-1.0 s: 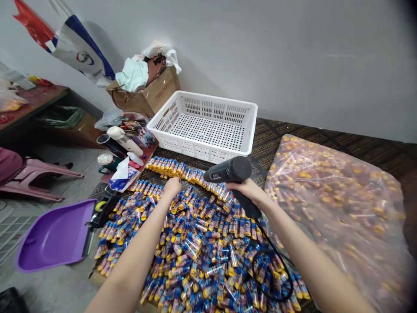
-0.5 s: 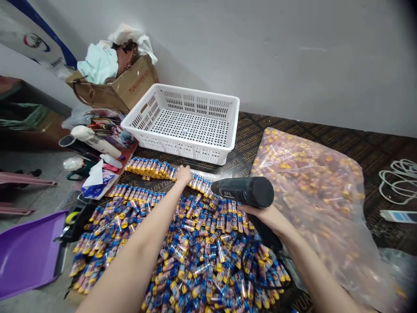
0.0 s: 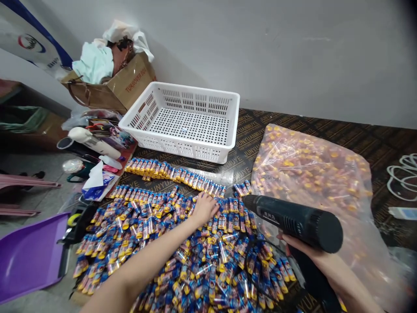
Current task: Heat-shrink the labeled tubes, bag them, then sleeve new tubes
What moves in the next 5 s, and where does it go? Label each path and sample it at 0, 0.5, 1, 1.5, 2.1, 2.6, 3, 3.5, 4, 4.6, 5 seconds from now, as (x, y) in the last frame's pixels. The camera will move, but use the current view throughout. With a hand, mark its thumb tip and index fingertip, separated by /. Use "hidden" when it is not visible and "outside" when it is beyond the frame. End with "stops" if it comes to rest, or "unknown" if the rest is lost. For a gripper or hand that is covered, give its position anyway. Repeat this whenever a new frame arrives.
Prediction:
black heat gun: (300, 224) (248, 190) (208, 172) (256, 205) (163, 180) (116, 156) (151, 157) (172, 163) (113, 149) (106, 145) (132, 148)
left hand: (218, 203)/(217, 201) (197, 192)/(192, 184) (178, 218)/(180, 218) (156, 258)/(160, 253) (97, 265)/(106, 262) (75, 241)/(84, 238) (128, 170)/(130, 168) (131, 199)/(135, 190) (95, 223)/(100, 217) (88, 232)/(94, 227) (91, 229)/(97, 225)
right hand: (284, 235)/(284, 241) (242, 204)/(242, 206) (204, 189)/(206, 187) (248, 222)/(250, 223) (154, 193)/(162, 194) (108, 170)/(119, 172) (141, 169)/(150, 174) (159, 176)/(168, 180) (105, 165)/(116, 165) (101, 160)/(112, 160) (126, 162)/(137, 164)

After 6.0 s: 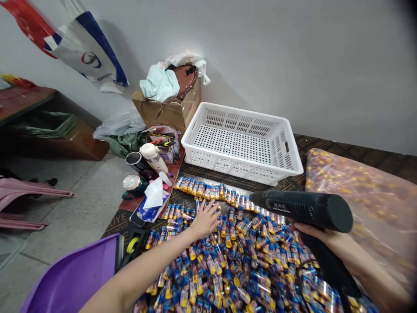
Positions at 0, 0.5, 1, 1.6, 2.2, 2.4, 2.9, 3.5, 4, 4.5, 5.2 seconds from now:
black heat gun: (306, 210) (237, 184) (189, 177) (255, 217) (205, 183) (197, 187) (226, 194) (235, 181) (248, 186) (300, 207) (263, 208)
left hand: (219, 213)/(221, 205) (196, 206)/(194, 199) (171, 230)/(175, 225) (164, 247)/(168, 244) (158, 252)/(163, 249) (157, 251)/(162, 248) (159, 249)/(163, 246) (175, 209)/(178, 207) (188, 193)/(183, 186) (225, 191)/(223, 181) (214, 218)/(215, 218)
right hand: (294, 222)/(292, 227) (232, 200)/(235, 202) (186, 195)/(190, 191) (250, 237)/(252, 238) (200, 199)/(205, 201) (195, 205)/(199, 201) (219, 211)/(229, 221) (228, 199)/(231, 202) (243, 200)/(244, 206) (291, 220)/(287, 220) (262, 226)/(262, 226)

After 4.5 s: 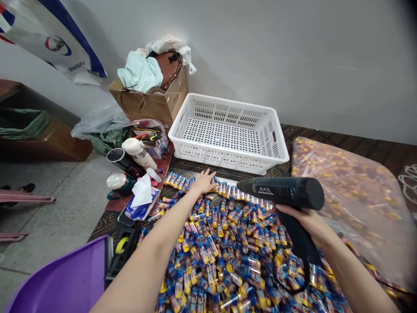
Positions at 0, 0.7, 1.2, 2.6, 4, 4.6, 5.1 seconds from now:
black heat gun: (285, 192) (251, 196) (218, 179) (267, 231) (343, 203) (384, 216) (350, 213)
left hand: (216, 183)/(214, 174) (205, 210)/(206, 210) (156, 242)/(161, 239) (167, 308)/(171, 298) (246, 234)/(245, 231) (282, 210)/(276, 202) (268, 201)/(257, 191)
right hand: (276, 205)/(273, 206) (249, 213)/(251, 214) (213, 195)/(217, 197) (271, 258)/(267, 246) (344, 218)/(338, 218) (380, 229)/(364, 230) (352, 226)/(346, 233)

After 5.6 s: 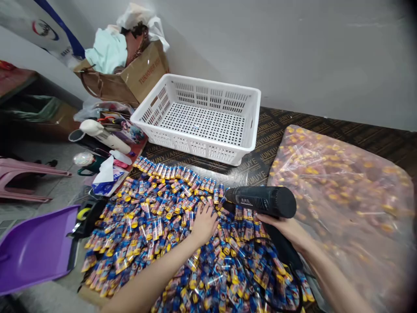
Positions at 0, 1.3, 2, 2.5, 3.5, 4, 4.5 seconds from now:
black heat gun: (264, 201) (279, 216) (234, 190) (326, 240) (148, 168) (182, 177) (193, 175)
left hand: (217, 221)/(217, 217) (195, 186)/(195, 175) (199, 210)/(198, 200) (187, 247)/(188, 234) (86, 259)/(94, 253) (154, 179)/(159, 176) (165, 177)/(167, 177)
right hand: (258, 214)/(256, 214) (270, 231)/(269, 237) (230, 206)/(231, 209) (309, 254)/(307, 255) (139, 182)/(147, 186) (168, 188)/(177, 191) (179, 184)/(185, 189)

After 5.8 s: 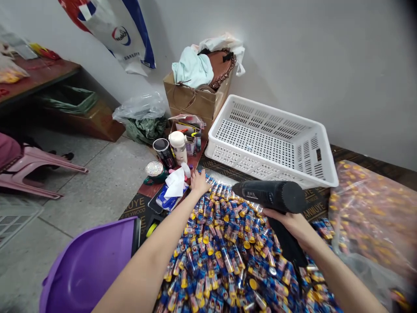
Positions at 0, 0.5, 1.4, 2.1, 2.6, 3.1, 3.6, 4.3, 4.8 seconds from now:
black heat gun: (271, 196) (276, 195) (280, 198) (295, 202) (253, 187) (275, 199) (379, 260) hidden hidden
left hand: (210, 185)/(204, 172) (211, 198)/(209, 184) (216, 196)/(217, 192) (248, 220)/(248, 213) (202, 229)/(206, 227) (187, 261)/(190, 257) outside outside outside
right hand: (263, 210)/(264, 213) (267, 210)/(268, 214) (272, 212)/(272, 211) (286, 214)/(286, 217) (247, 199)/(247, 202) (271, 217)/(270, 214) (368, 278)/(363, 271) unknown

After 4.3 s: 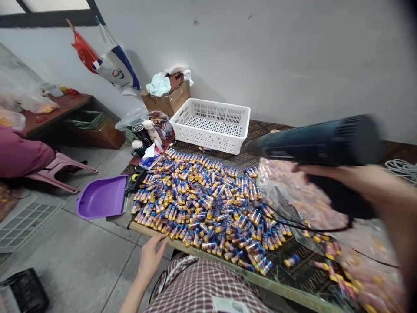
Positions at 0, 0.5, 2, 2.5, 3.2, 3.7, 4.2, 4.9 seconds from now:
black heat gun: hidden hidden (276, 229) (257, 210) (281, 173) (259, 181) (217, 180) (198, 193)
left hand: (166, 239)/(168, 237) (173, 242)/(175, 238) (172, 251)/(172, 247) (168, 260)/(167, 256) (170, 256)/(169, 252) (170, 257)/(172, 253) (153, 258)/(157, 253) (138, 234)/(143, 231)

